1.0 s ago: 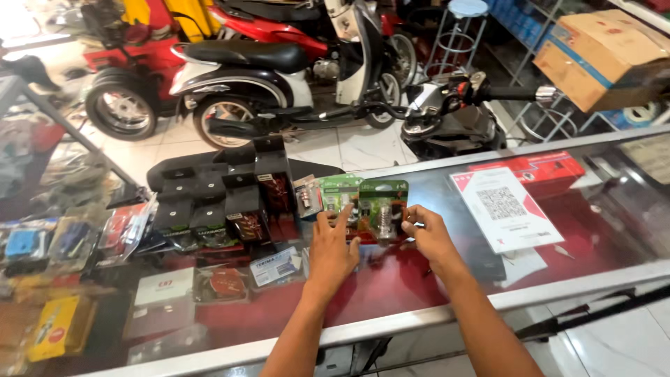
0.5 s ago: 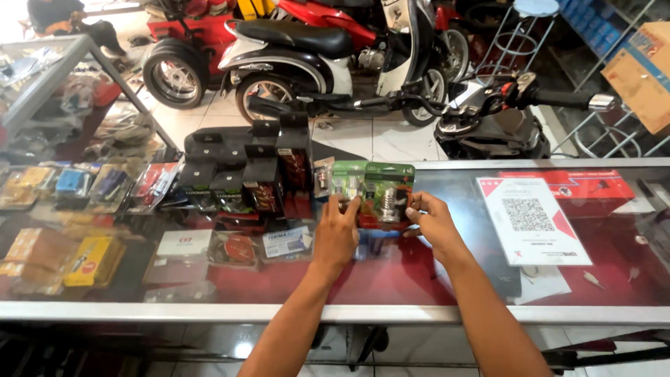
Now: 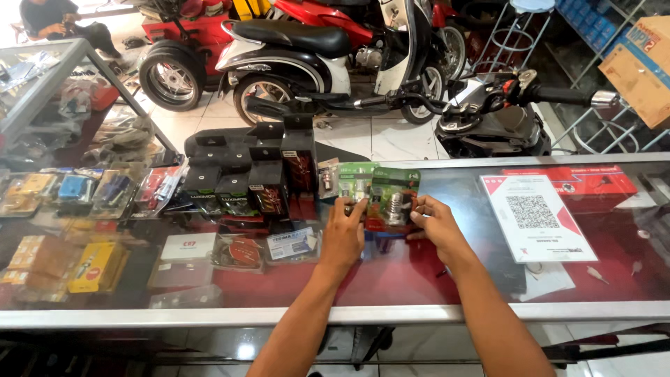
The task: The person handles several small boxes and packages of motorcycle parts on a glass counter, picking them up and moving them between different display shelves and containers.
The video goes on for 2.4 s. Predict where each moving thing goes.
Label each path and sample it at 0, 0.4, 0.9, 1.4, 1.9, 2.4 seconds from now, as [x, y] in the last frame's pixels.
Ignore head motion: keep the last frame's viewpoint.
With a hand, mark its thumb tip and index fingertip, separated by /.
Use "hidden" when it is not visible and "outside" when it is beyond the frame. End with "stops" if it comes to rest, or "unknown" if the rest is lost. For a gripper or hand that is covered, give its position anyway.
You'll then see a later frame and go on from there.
green blister pack with LED bulb: [394, 199] [383, 202] [363, 206] [363, 206] [367, 214] [368, 214]
left hand: [361, 227]/[365, 199] [354, 226]/[354, 195] [346, 208]/[341, 199] [350, 211]/[339, 200] [352, 212]/[339, 200] [365, 226]/[353, 198]
right hand: [413, 213]/[407, 210] [406, 216]/[402, 213] [382, 216]/[381, 213] [386, 218]/[383, 216] [387, 216]/[384, 214] [416, 236]/[418, 223]

